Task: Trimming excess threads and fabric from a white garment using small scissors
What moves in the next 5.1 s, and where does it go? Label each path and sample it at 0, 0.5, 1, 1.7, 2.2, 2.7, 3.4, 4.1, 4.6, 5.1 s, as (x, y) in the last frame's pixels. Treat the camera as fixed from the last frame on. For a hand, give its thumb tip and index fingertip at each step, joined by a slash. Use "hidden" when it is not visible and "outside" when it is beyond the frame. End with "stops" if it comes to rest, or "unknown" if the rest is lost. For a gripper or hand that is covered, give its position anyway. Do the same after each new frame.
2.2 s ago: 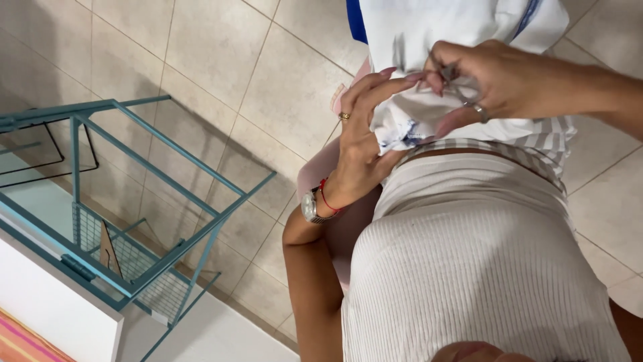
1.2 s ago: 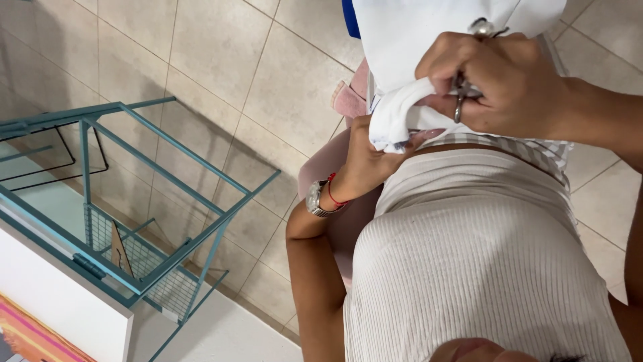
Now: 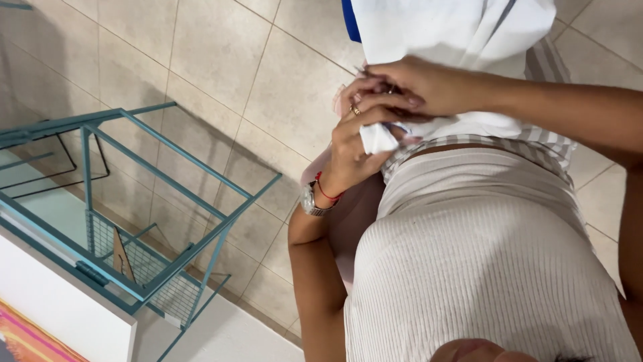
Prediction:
white and blue garment: (442, 50) (429, 66) (433, 68) (433, 69) (435, 68) (434, 67) (436, 62) (462, 63) (506, 82) (433, 24)
small metal scissors: (376, 80) (493, 125) (464, 143) (459, 142) (460, 139) (484, 128) (509, 86) (619, 122) (611, 67) (601, 11)
left hand: (409, 147)/(409, 127) (411, 138)/(412, 133) (408, 139)/(406, 134) (407, 141)/(403, 135) (406, 140)/(401, 135) (406, 143)/(406, 125) (387, 138)/(386, 132) (462, 137)/(463, 128) (450, 32)/(486, 11) outside
right hand: (379, 99)/(372, 108) (471, 158)/(455, 88) (458, 178)/(459, 133) (458, 177)/(455, 132) (461, 166)/(452, 124) (454, 143)/(465, 112) (472, 103)/(467, 87) (572, 142)/(570, 127) outside (567, 16)/(576, 7)

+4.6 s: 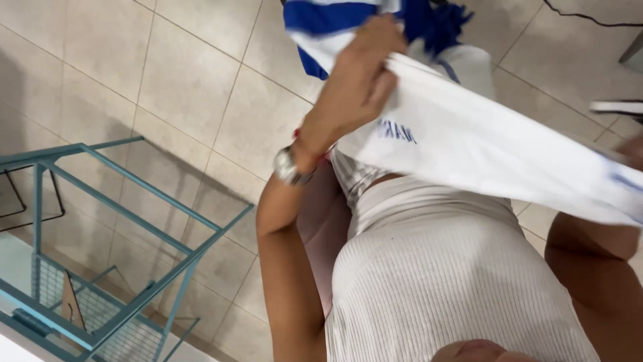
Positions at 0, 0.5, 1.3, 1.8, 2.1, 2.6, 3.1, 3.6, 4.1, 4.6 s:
white and blue garment: (432, 116) (367, 71) (346, 42) (365, 31) (370, 40) (377, 46) (375, 45) (373, 36) (373, 43) (373, 43)
small metal scissors: (506, 103) (492, 62) (494, 50) (515, 29) (544, 39) (443, 76) stops
left hand: (378, 78)/(401, 63) (292, 38)/(272, 21) (394, 63)/(394, 45) (389, 22)/(402, 3) (423, 49)/(421, 39) (424, 75)/(407, 60) (433, 64)/(421, 65) (427, 51)/(422, 63) (425, 66)/(424, 62) (426, 70)/(424, 62)
right hand: outside/(633, 220) (468, 65)/(476, 59) (467, 54)/(465, 39) (484, 36)/(475, 34) (483, 80)/(486, 31) (422, 108)/(422, 85) (423, 104)/(422, 86) (431, 99)/(424, 88) (428, 103)/(425, 90) (420, 100)/(430, 92)

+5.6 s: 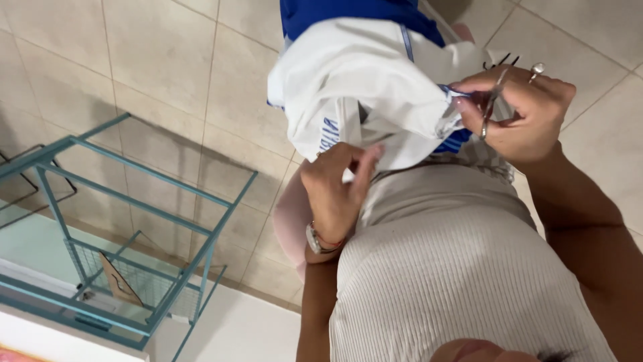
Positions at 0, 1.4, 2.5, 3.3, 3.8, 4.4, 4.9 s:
white and blue garment: (367, 70) (380, 93) stops
small metal scissors: (493, 99) (453, 163) (450, 146) (454, 147) (475, 135) (490, 138) (455, 164)
left hand: (392, 152)/(383, 153) (431, 140)/(435, 133) (429, 141)/(436, 134) (424, 139)/(436, 132) (422, 137)/(431, 129) stops
right hand: (458, 91)/(460, 89) (429, 183)/(441, 149) (424, 164)/(451, 141) (430, 171)/(442, 142) (434, 122)/(449, 121) (447, 122)/(452, 125) (429, 165)/(441, 148)

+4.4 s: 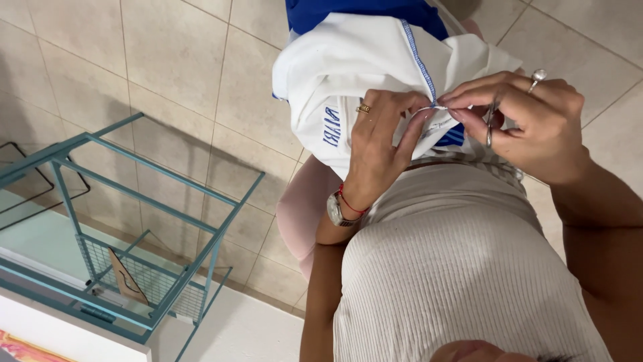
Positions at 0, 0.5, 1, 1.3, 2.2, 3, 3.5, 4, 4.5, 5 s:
small metal scissors: (492, 115) (457, 147) (447, 127) (450, 126) (454, 126) (483, 118) (503, 107) (522, 132) (450, 119) (450, 116)
right hand: (448, 99)/(453, 101) (431, 149)/(442, 130) (423, 136)/(453, 122) (426, 136)/(452, 118) (429, 155)/(439, 126) (431, 122)/(456, 84) (454, 80)/(464, 86) (483, 131)/(484, 112) (423, 151)/(460, 121) (430, 148)/(453, 124)

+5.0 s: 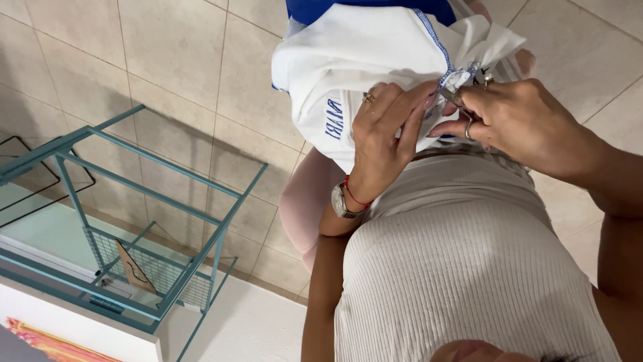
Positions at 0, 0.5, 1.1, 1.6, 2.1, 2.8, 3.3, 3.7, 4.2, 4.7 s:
white and blue garment: (379, 57) (382, 55) (378, 56) (364, 64) (359, 64) (360, 62) (363, 59) stops
small metal scissors: (459, 105) (462, 116) (487, 97) (507, 100) (454, 127) (455, 104) (458, 104) (461, 107) (474, 107) (517, 78)
left hand: (421, 100)/(431, 82) (425, 100)/(438, 82) (418, 100)/(426, 83) (428, 105)/(421, 94) (413, 99)/(421, 86) (416, 97)/(425, 80) (420, 98)/(428, 81) (421, 97)/(430, 83) (424, 99)/(428, 85) (407, 98)/(412, 89)
right hand: (438, 139)/(462, 113) (438, 151)/(454, 124) (438, 88)/(456, 74) (445, 91)/(457, 86) (431, 148)/(451, 117) (435, 129)/(472, 112) (436, 131)/(463, 108) (444, 131)/(461, 123) (445, 127)/(449, 107) (450, 69)/(478, 60)

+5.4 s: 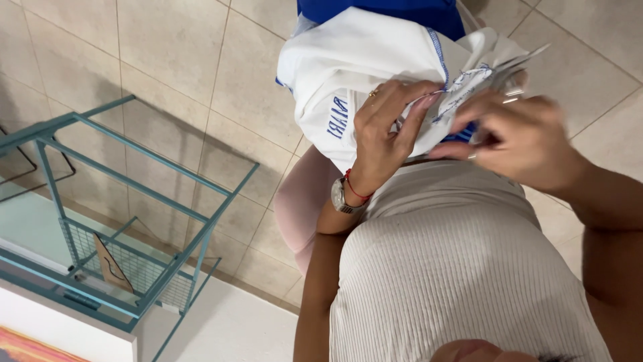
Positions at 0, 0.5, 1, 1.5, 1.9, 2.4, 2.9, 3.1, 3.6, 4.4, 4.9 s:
small metal scissors: (480, 133) (455, 120) (457, 110) (457, 119) (502, 113) (496, 102) (486, 138) (441, 134) (444, 118) (453, 109) (457, 120)
left hand: (430, 99)/(437, 89) (432, 99)/(437, 89) (427, 100)/(436, 88) (424, 102)/(439, 88) (428, 101)/(432, 89) (422, 102)/(419, 91) (421, 98)/(428, 89) (418, 96)/(427, 86) (419, 98)/(427, 88) (422, 101)/(431, 87) (422, 103)/(434, 92)
right hand: (437, 150)/(465, 125) (424, 143)/(445, 121) (433, 138)/(437, 118) (435, 148)/(441, 130) (444, 117)/(465, 81) (441, 91)/(453, 78) (440, 131)/(462, 107) (411, 153)/(451, 129) (419, 136)/(442, 114) (438, 134)/(430, 122) (434, 156)/(433, 150)

